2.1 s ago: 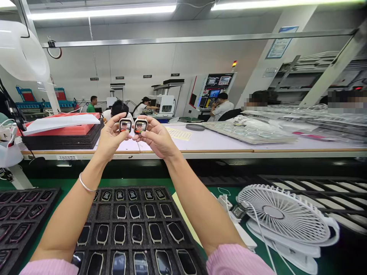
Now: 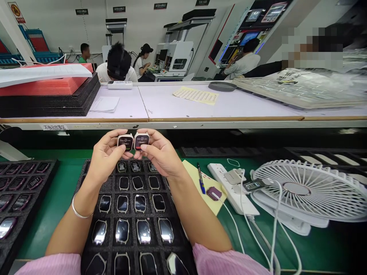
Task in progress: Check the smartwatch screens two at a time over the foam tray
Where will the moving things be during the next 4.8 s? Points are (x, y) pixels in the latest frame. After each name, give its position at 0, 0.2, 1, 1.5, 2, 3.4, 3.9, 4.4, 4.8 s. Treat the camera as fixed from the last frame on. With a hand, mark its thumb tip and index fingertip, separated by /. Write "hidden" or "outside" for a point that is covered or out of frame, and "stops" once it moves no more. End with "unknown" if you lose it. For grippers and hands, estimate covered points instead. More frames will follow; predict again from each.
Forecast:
silver smartwatch body: (125, 142) (125, 143) (126, 144) (126, 144) (121, 146) (87, 184) stops
silver smartwatch body: (142, 141) (142, 142) (145, 143) (147, 144) (143, 145) (101, 183) hidden hidden hidden
silver smartwatch body: (124, 183) (124, 183) (124, 183) (124, 183) (124, 183) hidden (123, 163) (120, 170) (119, 171)
silver smartwatch body: (138, 183) (138, 183) (138, 183) (138, 183) (138, 183) (135, 183) (135, 170) (133, 175) (134, 173)

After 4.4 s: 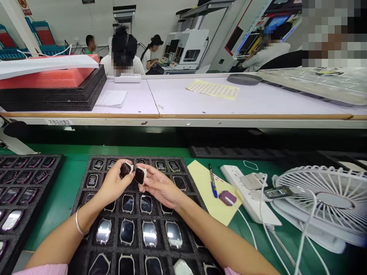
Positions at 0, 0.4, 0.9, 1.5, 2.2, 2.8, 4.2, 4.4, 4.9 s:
silver smartwatch body: (126, 170) (125, 170) (125, 171) (126, 171) (126, 172) (125, 173) (131, 168) (132, 169) (133, 173)
silver smartwatch body: (140, 175) (141, 173) (142, 176) (143, 176) (144, 176) (145, 177) (146, 168) (147, 169) (147, 172)
left hand: (134, 172)/(132, 165) (132, 173)/(130, 162) (131, 175)/(131, 163) (132, 174)/(131, 163) (134, 175)/(132, 163) (134, 176)/(132, 164) (132, 164)/(131, 157) (133, 166)/(132, 160) (138, 173)/(133, 166)
right hand: (143, 179)/(136, 166) (147, 177)/(138, 163) (147, 180)/(138, 165) (150, 181)/(139, 166) (151, 181)/(140, 166) (152, 181)/(142, 166) (151, 169)/(144, 160) (149, 173)/(145, 162) (147, 174)/(145, 164)

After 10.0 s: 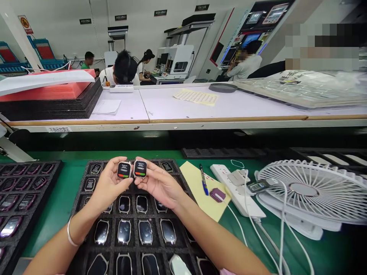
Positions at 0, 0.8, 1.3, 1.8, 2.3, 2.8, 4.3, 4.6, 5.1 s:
right hand: (145, 169)/(137, 159) (146, 162)/(140, 158) (142, 174)/(139, 159) (142, 176)/(139, 160) (142, 176)/(139, 161) (142, 176)/(139, 161) (142, 174)/(139, 163) (142, 176)/(139, 163) (140, 178)/(139, 162)

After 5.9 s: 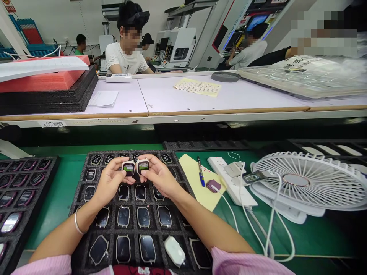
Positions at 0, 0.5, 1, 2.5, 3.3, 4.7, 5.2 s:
silver smartwatch body: (128, 169) (129, 167) (127, 138) (108, 48) (124, 143) (126, 157) (112, 157)
silver smartwatch body: (143, 166) (144, 165) (145, 140) (147, 41) (143, 144) (148, 155) (142, 161)
left hand: (129, 170)/(128, 160) (129, 168)/(129, 157) (129, 144)/(124, 118) (121, 68)/(103, 7) (131, 155)/(124, 129) (127, 161)/(124, 144) unknown
right hand: (140, 172)/(139, 159) (143, 165)/(140, 157) (150, 136)/(138, 124) (147, 65)/(144, 11) (145, 156)/(139, 132) (152, 158)/(145, 145) unknown

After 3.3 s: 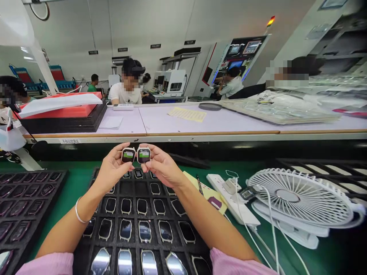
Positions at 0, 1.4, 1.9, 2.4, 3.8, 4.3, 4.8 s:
silver smartwatch body: (128, 154) (130, 165) (119, 165) (109, 165) (127, 186) stops
silver smartwatch body: (143, 155) (147, 164) (143, 170) (139, 176) hidden (135, 185) (135, 185)
silver smartwatch body: (155, 188) (155, 188) (155, 188) hidden hidden (181, 172) (139, 157)
silver smartwatch body: (170, 189) (170, 189) (170, 189) hidden hidden (176, 178) (144, 159)
left hand: (134, 163)/(129, 144) (131, 168)/(129, 156) unknown
right hand: (145, 164)/(140, 147) (149, 165)/(145, 157) unknown

